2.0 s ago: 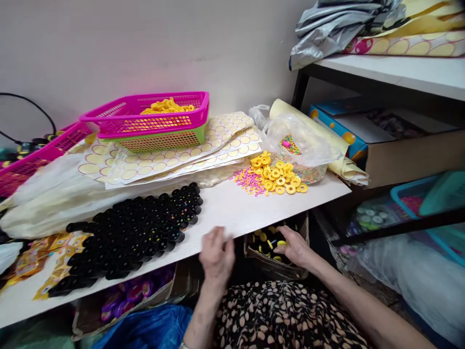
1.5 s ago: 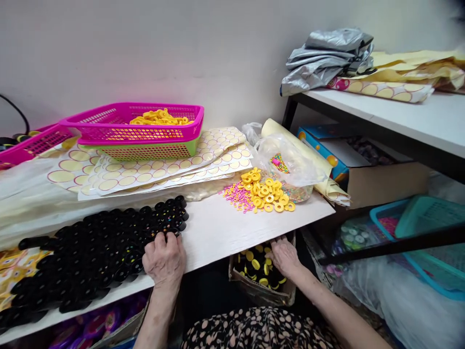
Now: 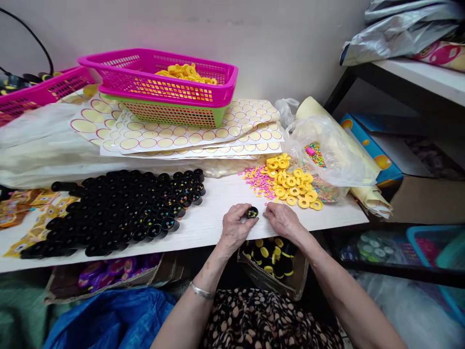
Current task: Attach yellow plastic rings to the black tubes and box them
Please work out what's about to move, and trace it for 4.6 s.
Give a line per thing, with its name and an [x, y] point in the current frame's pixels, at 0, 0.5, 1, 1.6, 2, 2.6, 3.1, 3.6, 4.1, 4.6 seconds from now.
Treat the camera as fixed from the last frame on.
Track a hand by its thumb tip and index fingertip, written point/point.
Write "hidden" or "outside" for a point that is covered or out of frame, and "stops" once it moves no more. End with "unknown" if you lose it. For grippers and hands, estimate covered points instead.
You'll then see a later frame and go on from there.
yellow plastic ring: hidden hidden hidden hidden hidden [273, 187] [261, 245] [255, 212] stops
left hand: [256, 218]/[254, 208] [257, 219]/[252, 205] [254, 220]/[256, 210] [257, 219]/[256, 210] [256, 221]/[253, 207] [245, 218]/[243, 204] [263, 243]/[260, 237] [249, 210]/[247, 208] [255, 206]/[256, 210] [255, 206]/[255, 208]
right hand: [266, 214]/[268, 216] [270, 214]/[267, 217] [256, 209]/[253, 213] [265, 203]/[262, 206] [278, 192]/[280, 192] [279, 194]/[274, 191] [260, 252]/[259, 243] [253, 218]/[257, 214] [255, 210]/[252, 209] [258, 202]/[255, 210]

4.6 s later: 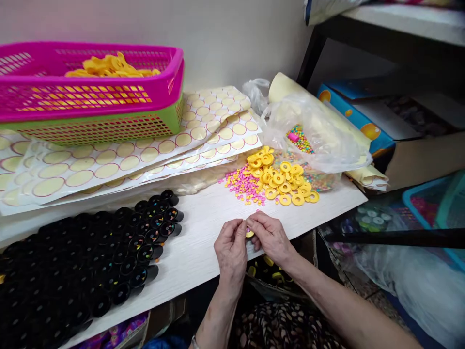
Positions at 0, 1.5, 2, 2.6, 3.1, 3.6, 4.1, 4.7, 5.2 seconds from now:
black plastic tube: hidden [252, 253] [282, 282] [281, 293] [287, 301] [288, 269] hidden hidden hidden
yellow plastic ring: [249, 233] [255, 244] [285, 283] [283, 294] [290, 297] [288, 264] hidden hidden hidden
left hand: [246, 226]/[247, 225] [265, 258]/[259, 245] [293, 288]/[295, 278] [293, 299]/[294, 291] [297, 299]/[301, 301] [218, 258]/[217, 244] [178, 236]/[172, 233] [247, 241]/[245, 231] [255, 240]/[248, 229]
right hand: [249, 222]/[247, 230] [256, 256]/[258, 248] [292, 314]/[268, 265] [289, 327]/[268, 277] [285, 320]/[271, 284] [284, 268]/[282, 256] [271, 235]/[270, 239] [265, 225]/[258, 228] [264, 223]/[261, 229]

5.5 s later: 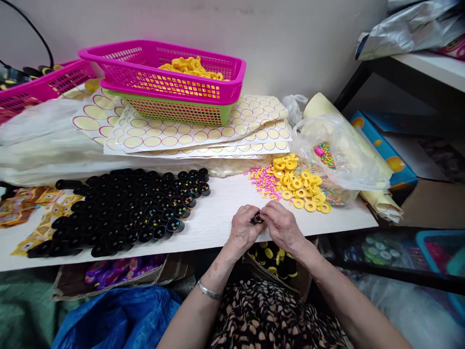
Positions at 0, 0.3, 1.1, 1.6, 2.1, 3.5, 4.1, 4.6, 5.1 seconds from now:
black plastic tube: [256, 218] [255, 220] [257, 218] [262, 218] [262, 218] hidden hidden [268, 228] [288, 258]
yellow plastic ring: hidden hidden hidden [279, 220] [265, 224] [261, 216] [264, 215] [271, 219] [289, 258]
left hand: [264, 223]/[263, 217] [261, 223]/[263, 220] [264, 225]/[262, 216] [268, 225]/[262, 214] [260, 223]/[257, 221] [263, 209]/[259, 220] [269, 208]/[261, 214] [263, 224]/[265, 219] [293, 272]/[296, 250]
right hand: [266, 215]/[260, 218] [265, 218]/[257, 221] [290, 197]/[284, 199] [285, 216]/[287, 219] [266, 231]/[262, 222] [265, 207]/[261, 213] [260, 217]/[264, 215] [269, 224]/[272, 217] [289, 276]/[291, 247]

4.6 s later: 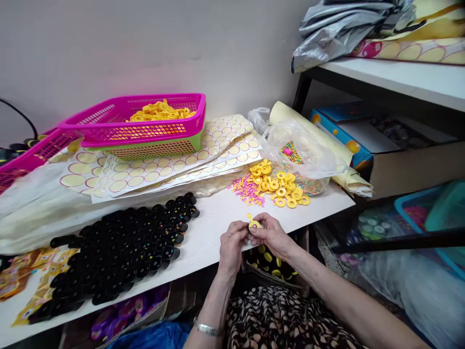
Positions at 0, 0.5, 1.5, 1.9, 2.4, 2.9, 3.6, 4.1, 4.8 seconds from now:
black plastic tube: [253, 234] [270, 257] [287, 284] [283, 279] [280, 286] [278, 256] hidden hidden hidden
yellow plastic ring: [254, 225] [272, 256] [290, 284] [289, 285] [286, 290] [279, 252] hidden hidden hidden
black plastic tube: hidden hidden hidden hidden hidden hidden [229, 218] [249, 222] [250, 224]
left hand: [248, 231]/[250, 227] [278, 269]/[277, 248] [296, 297]/[301, 288] [283, 289]/[295, 271] [294, 302]/[297, 283] [227, 236]/[223, 228] [228, 221]/[229, 220] [258, 227]/[252, 217] [257, 227]/[254, 223]
right hand: [250, 230]/[255, 223] [270, 273]/[273, 247] [298, 306]/[273, 279] [291, 306]/[270, 260] [289, 314]/[268, 267] [270, 256]/[271, 247] [268, 211]/[266, 214] [267, 216]/[264, 220] [256, 219]/[253, 223]

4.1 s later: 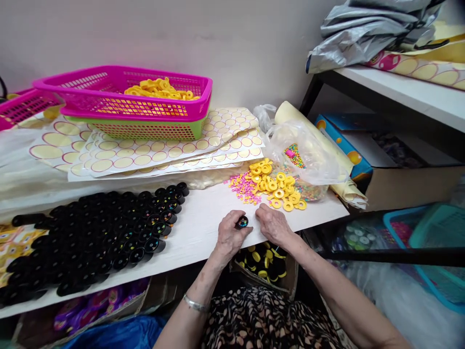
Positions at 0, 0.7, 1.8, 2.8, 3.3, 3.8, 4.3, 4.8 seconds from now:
yellow plastic ring: hidden hidden hidden hidden [295, 202] [250, 235] [269, 219] [268, 222]
left hand: [251, 228]/[247, 216] [251, 228]/[248, 223] [250, 226]/[248, 223] [249, 226]/[248, 220] [251, 231]/[247, 217] [254, 242]/[252, 236] [242, 233]/[237, 224] [251, 227]/[246, 219]
right hand: [261, 218]/[258, 221] [251, 220]/[248, 223] [248, 218]/[246, 222] [255, 217]/[251, 215] [292, 206]/[289, 205] [261, 243]/[253, 230] [270, 223]/[269, 215] [274, 208]/[271, 210]

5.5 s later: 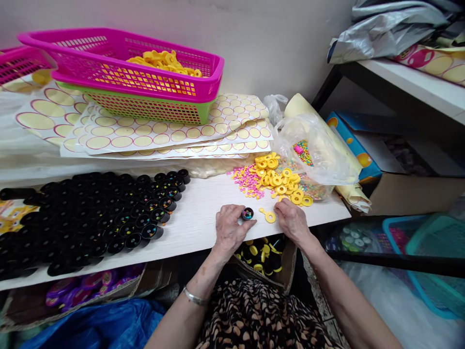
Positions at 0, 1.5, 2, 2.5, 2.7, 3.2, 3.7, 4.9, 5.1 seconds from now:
black plastic tube: [248, 213] [248, 213] [249, 216] [249, 216] hidden hidden hidden [250, 221] [249, 223]
yellow plastic ring: [270, 217] [268, 214] [258, 212] [249, 213] stops
left hand: [254, 222]/[248, 211] [254, 220]/[249, 210] [231, 223]/[231, 207] [245, 211]/[241, 210] [253, 211]/[248, 213] [254, 207]/[250, 211] [252, 206]/[247, 212] [249, 209]/[246, 214] [251, 227]/[251, 217]
right hand: [279, 209]/[275, 212] [269, 217]/[274, 208] [258, 218]/[259, 210] [251, 216]/[248, 215] [251, 216]/[249, 211] [256, 207]/[251, 211] [253, 206]/[249, 211] [251, 217]/[252, 216] [252, 218]/[253, 217]

